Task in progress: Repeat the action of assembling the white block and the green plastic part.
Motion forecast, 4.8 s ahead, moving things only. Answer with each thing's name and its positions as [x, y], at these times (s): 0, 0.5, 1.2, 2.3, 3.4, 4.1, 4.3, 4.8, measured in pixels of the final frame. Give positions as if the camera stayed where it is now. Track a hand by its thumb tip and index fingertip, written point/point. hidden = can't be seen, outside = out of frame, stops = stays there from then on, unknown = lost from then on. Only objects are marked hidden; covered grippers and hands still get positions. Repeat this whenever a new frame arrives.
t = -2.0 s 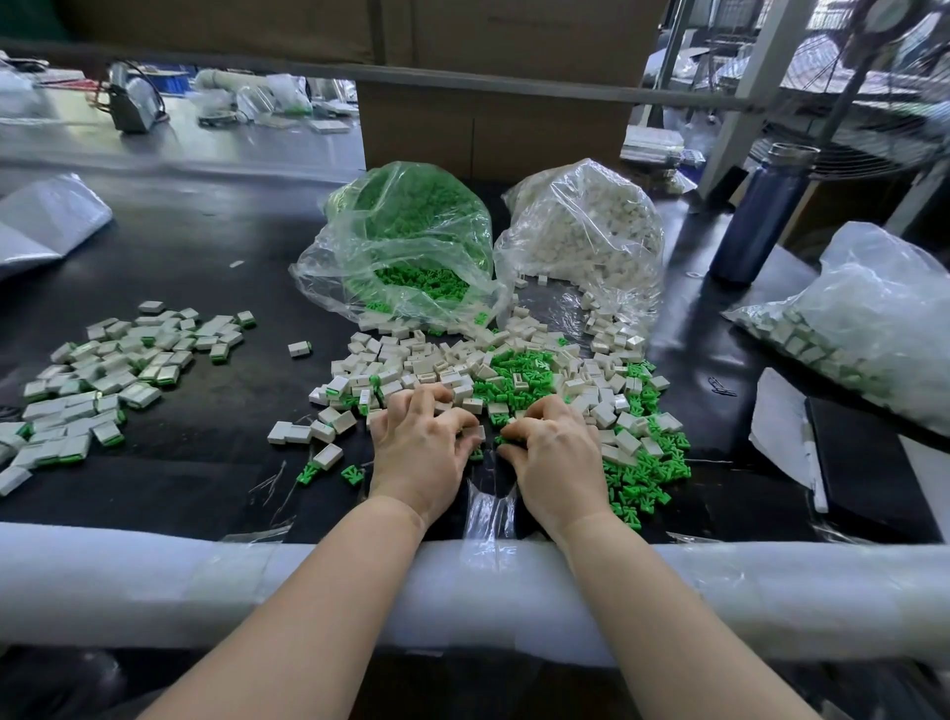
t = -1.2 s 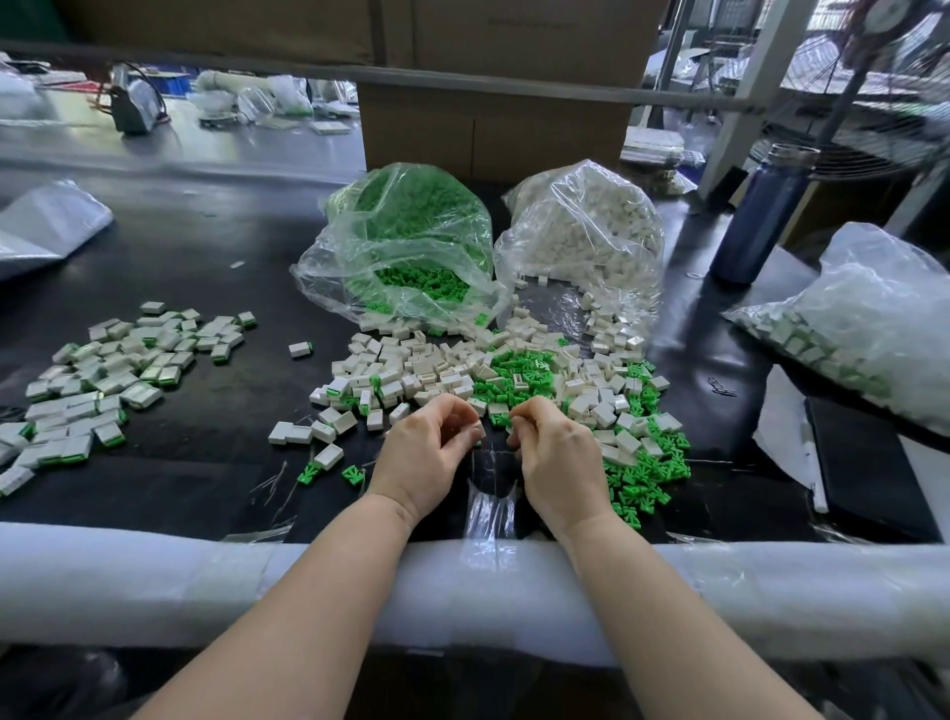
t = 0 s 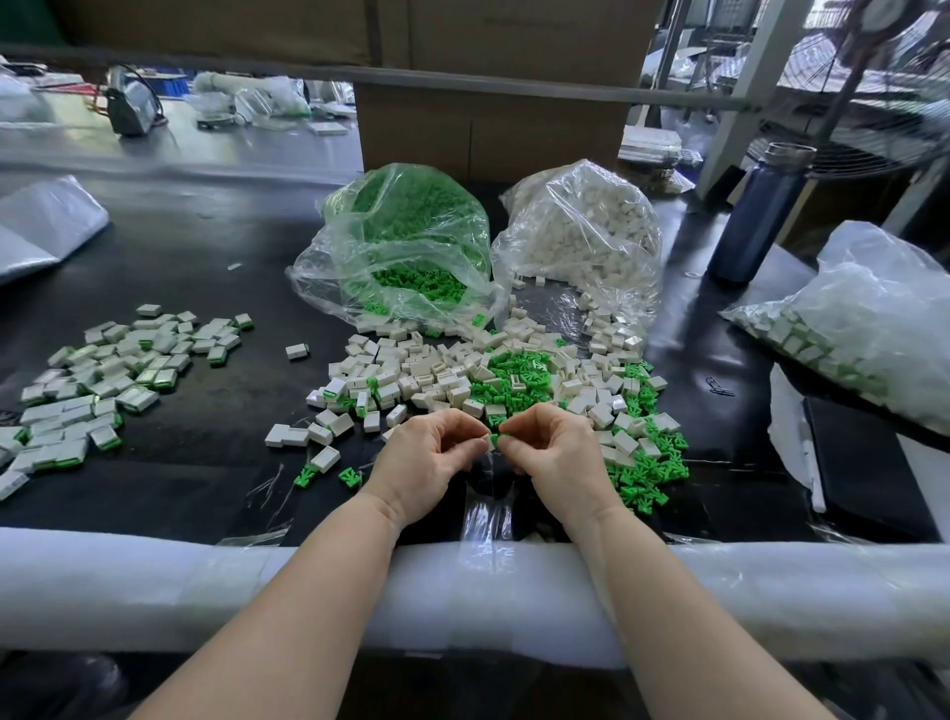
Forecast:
white plastic block: [485, 438] [485, 437] [483, 443] [487, 440] [460, 434] [477, 437] [474, 439] hidden
left hand: [487, 443]/[492, 438] [485, 439]/[493, 433] [483, 440]/[493, 439] [489, 434]/[496, 432] [466, 432]/[489, 437] [479, 433]/[488, 440] [465, 437]/[488, 436] [463, 441]/[490, 446]
right hand: [494, 440]/[499, 435] [495, 437]/[497, 436] [491, 446]/[496, 443] [493, 434]/[495, 433] [496, 418]/[494, 445] [491, 423]/[491, 452] [492, 423]/[492, 447] [580, 394]/[582, 395]

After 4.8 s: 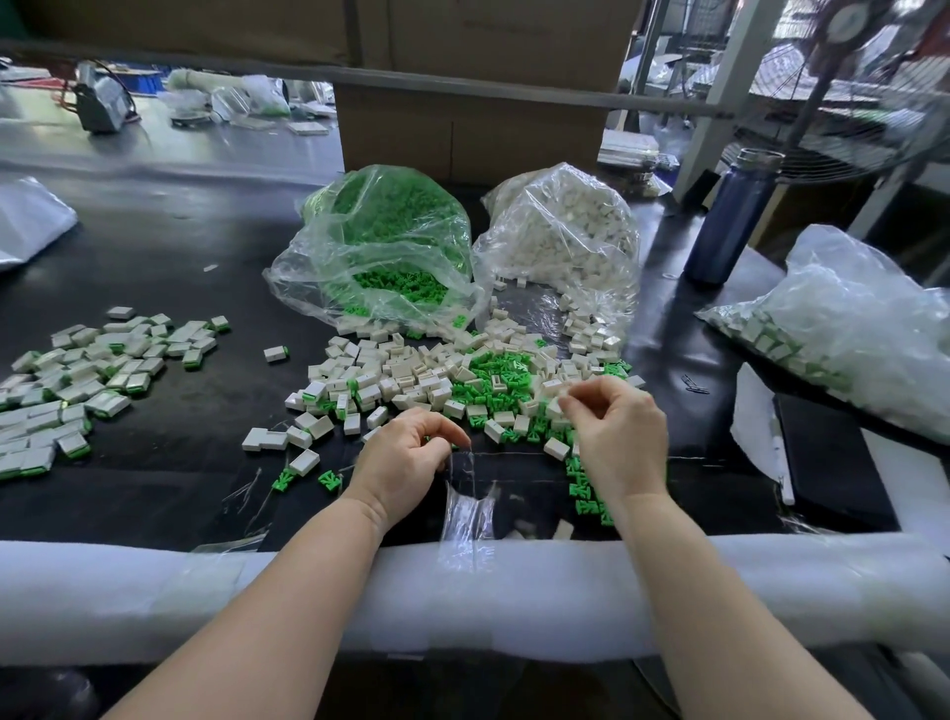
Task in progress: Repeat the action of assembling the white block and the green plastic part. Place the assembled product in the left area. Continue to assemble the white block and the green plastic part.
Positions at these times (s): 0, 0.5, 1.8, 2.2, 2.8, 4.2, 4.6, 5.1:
white plastic block: hidden hidden [442, 436] [446, 430] [461, 436] [462, 442] stops
green plastic clip: hidden hidden hidden [480, 411] [470, 428] [467, 440] stops
left hand: [444, 443]/[471, 447] [447, 443]/[473, 447] [454, 434]/[476, 428] [459, 433]/[464, 423] [459, 431]/[468, 426] [460, 435]/[470, 431] stops
right hand: [560, 394]/[561, 395] [697, 434]/[709, 434] [614, 408]/[610, 401] [484, 413]/[483, 408] [474, 433]/[474, 428] [470, 440]/[470, 438] stops

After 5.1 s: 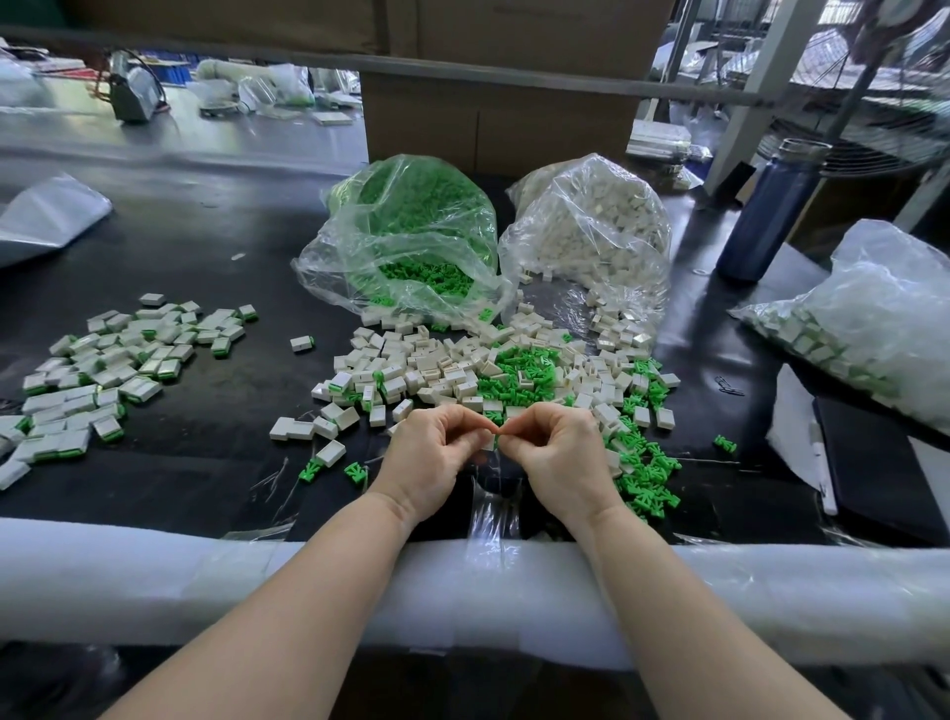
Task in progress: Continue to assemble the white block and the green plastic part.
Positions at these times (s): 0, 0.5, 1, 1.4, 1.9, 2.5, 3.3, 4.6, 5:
green plastic clip: [496, 438] [549, 412] hidden hidden hidden [736, 446] stops
green plastic clip: hidden hidden hidden hidden hidden [557, 379] [502, 432] hidden [511, 435]
left hand: [487, 432]/[498, 430] [481, 427]/[491, 422] [482, 426]/[491, 423] [480, 428]/[490, 423] [480, 426]/[489, 422] [483, 425]/[492, 418] [487, 429]/[498, 422] [493, 448]/[507, 446] [500, 445]/[504, 427]
right hand: [496, 438]/[498, 437] [546, 408]/[543, 404] [731, 433]/[731, 432] [747, 435]/[755, 432] [643, 453]/[668, 439] [555, 391]/[545, 388] [504, 429]/[498, 423] [502, 453]/[502, 448] [511, 421]/[507, 422]

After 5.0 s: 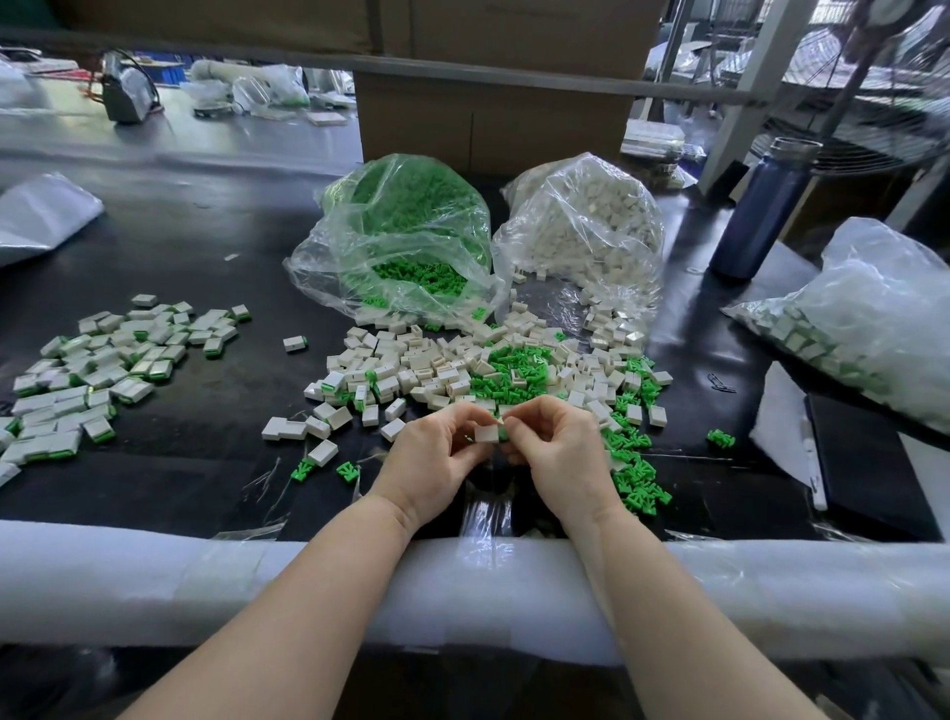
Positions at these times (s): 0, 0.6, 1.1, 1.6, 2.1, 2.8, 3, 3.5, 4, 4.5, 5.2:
left hand: [493, 444]/[497, 426] [489, 431]/[498, 429] [492, 442]/[499, 442] [488, 425]/[496, 421] [496, 431]/[498, 424] [492, 433]/[498, 424] [491, 438]/[499, 427] [499, 446]/[507, 438] [498, 450]/[507, 445] stops
right hand: [504, 419]/[499, 420] [498, 421]/[499, 432] [494, 432]/[496, 448] [519, 419]/[511, 403] [495, 418]/[496, 424] [480, 418]/[472, 442] [478, 422]/[473, 435] [479, 427]/[470, 442] stops

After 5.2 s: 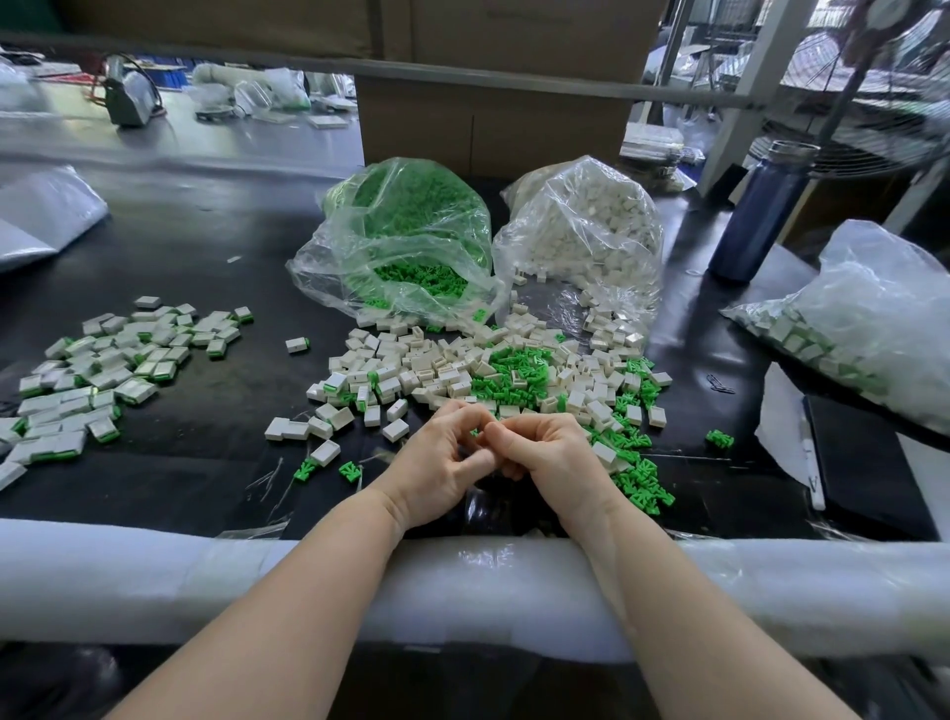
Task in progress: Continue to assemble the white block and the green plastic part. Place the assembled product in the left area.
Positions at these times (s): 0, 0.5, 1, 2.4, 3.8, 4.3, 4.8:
left hand: [495, 451]/[506, 446] [494, 448]/[505, 443] [496, 453]/[507, 446] [496, 441]/[505, 428] [418, 408]/[415, 361] [434, 411]/[430, 398] [437, 398]/[447, 382]
right hand: [480, 428]/[473, 447] [481, 427]/[472, 444] [481, 430]/[476, 447] [493, 424]/[498, 430] [467, 440]/[459, 403] [474, 438]/[486, 431] [492, 421]/[489, 420]

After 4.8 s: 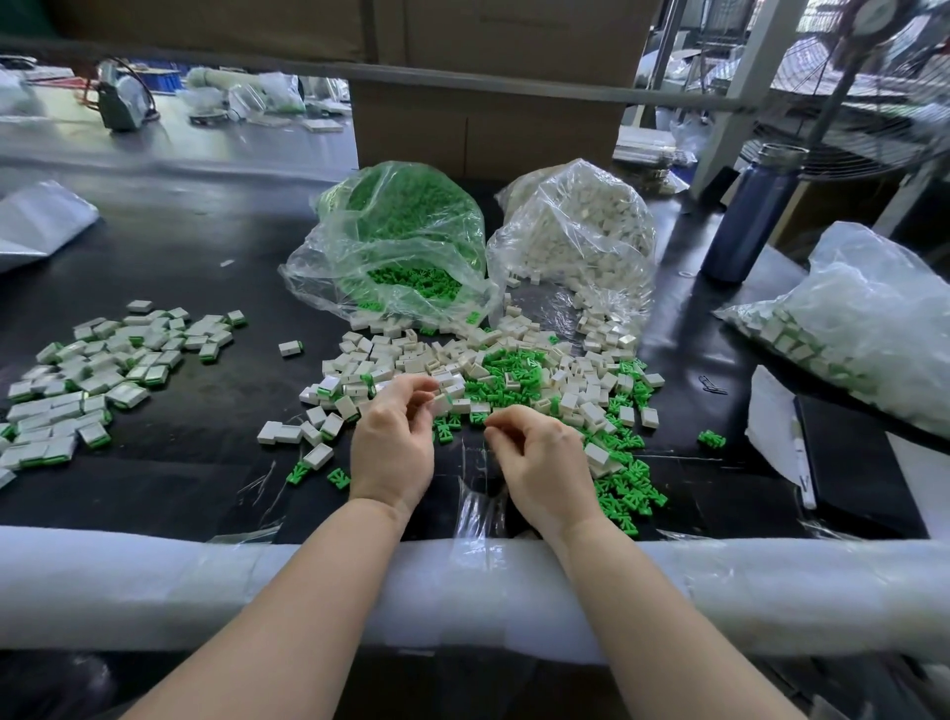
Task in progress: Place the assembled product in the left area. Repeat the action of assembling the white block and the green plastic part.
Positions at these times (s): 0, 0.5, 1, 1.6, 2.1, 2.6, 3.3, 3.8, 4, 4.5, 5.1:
white plastic block: [439, 404] [476, 428] [494, 429] [494, 429] [495, 430] [495, 430] [495, 429] [496, 430] [495, 429] [514, 422] [509, 428]
green plastic clip: hidden [491, 421] [500, 425] [500, 424] [500, 425] [501, 425] [499, 424] [500, 425] [500, 424] [517, 416] [514, 422]
left hand: [430, 400]/[440, 384] [474, 425]/[492, 406] [361, 406]/[365, 381] [437, 406]/[433, 388] [439, 413]/[437, 390] [388, 395]/[395, 367] [464, 419]/[483, 385] [442, 418]/[451, 408] [436, 435]/[440, 419] [499, 441]/[513, 410] [496, 440]/[503, 420]
right hand: [485, 423]/[482, 422] [499, 421]/[496, 415] [498, 423]/[497, 417] [501, 423]/[497, 418] [500, 424]/[496, 420] [501, 425]/[497, 420] [499, 424]/[495, 420] [501, 424]/[497, 420] [501, 424]/[497, 420] [517, 414]/[514, 408] [514, 416]/[512, 411]

